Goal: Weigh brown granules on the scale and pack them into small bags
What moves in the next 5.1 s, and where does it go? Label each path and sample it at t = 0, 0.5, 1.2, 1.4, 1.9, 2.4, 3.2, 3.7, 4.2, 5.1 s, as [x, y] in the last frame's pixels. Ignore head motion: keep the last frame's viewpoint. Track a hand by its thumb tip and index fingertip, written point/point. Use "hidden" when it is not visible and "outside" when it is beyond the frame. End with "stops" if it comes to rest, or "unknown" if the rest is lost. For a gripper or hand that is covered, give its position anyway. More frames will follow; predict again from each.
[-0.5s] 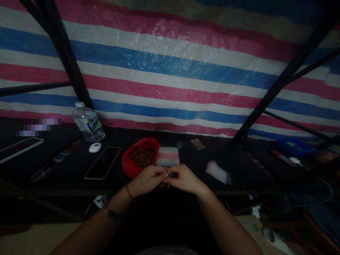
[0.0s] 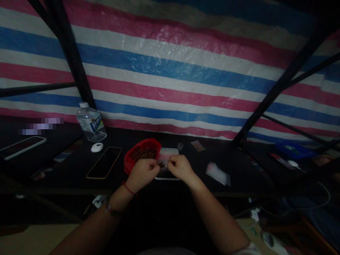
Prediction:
small clear zip bag: [164, 166] [150, 154] [146, 150] [148, 149] [147, 146] [160, 153] hidden hidden hidden hidden
small clear zip bag: [198, 146] [198, 146] [198, 146] [198, 146] [198, 146] [198, 146] [198, 146] [198, 146] [197, 143] [165, 164]
stack of empty clear zip bags: [218, 174] [218, 174] [218, 174] [218, 174] [218, 174] [218, 174] [217, 172] [198, 160] stops
left hand: [157, 166]/[155, 173] [142, 148]/[145, 148] [111, 141]/[127, 134] [114, 141]/[128, 135] [146, 150]/[141, 141] [155, 153]/[153, 156] [171, 175]/[171, 177] [164, 168]/[165, 169] [161, 165]/[163, 166] [163, 162]/[163, 165]
right hand: [169, 164]/[172, 170] [160, 154]/[159, 149] [151, 142]/[148, 143] [153, 142]/[149, 143] [156, 143]/[154, 142] [170, 149]/[168, 150] [220, 174]/[222, 165] [197, 163]/[198, 155] [198, 144]/[198, 139] [168, 166]/[167, 160]

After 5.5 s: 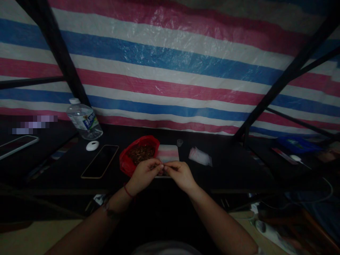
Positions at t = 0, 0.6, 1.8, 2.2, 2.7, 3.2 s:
small clear zip bag: [163, 170] [161, 168] [146, 145] [145, 144] [150, 142] [177, 142]
left hand: [164, 166]/[163, 171] [154, 167]/[155, 172] [141, 164]/[142, 167] [148, 161]/[150, 161] unknown
right hand: [164, 168]/[160, 169] [167, 164]/[168, 168] [152, 138]/[147, 137] [150, 139]/[145, 138] [158, 137]/[156, 135] [186, 140]/[187, 139]

